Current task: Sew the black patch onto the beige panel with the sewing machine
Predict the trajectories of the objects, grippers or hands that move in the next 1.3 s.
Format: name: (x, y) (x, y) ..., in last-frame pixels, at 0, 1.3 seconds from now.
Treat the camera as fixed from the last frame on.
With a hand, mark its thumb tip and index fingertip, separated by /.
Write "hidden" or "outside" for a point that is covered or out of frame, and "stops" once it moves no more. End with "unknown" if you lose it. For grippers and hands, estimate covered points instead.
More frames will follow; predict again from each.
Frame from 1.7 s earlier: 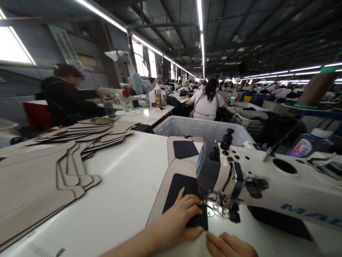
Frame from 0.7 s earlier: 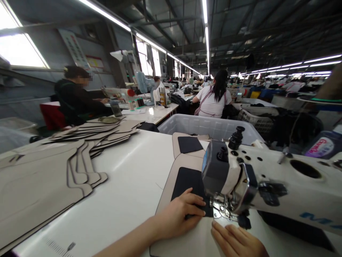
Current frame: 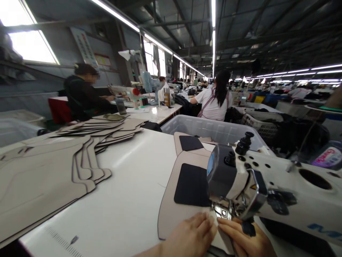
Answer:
beige panel: (187, 200) (185, 180)
black patch: (192, 185) (190, 169)
left hand: (212, 243)/(222, 226) (202, 211)/(211, 203)

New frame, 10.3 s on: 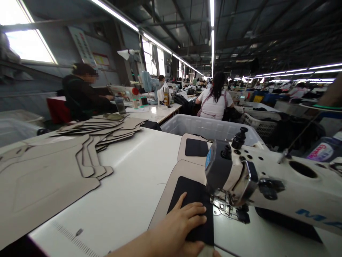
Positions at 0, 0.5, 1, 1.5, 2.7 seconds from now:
beige panel: (184, 211) (184, 203) (188, 197) (186, 196) (196, 177)
black patch: (192, 204) (192, 188) (193, 179) (191, 183) (200, 167)
left hand: (203, 250)/(212, 223) (202, 224)/(207, 219) (203, 195)/(208, 201) (217, 252)/(212, 217) (205, 200)/(215, 206)

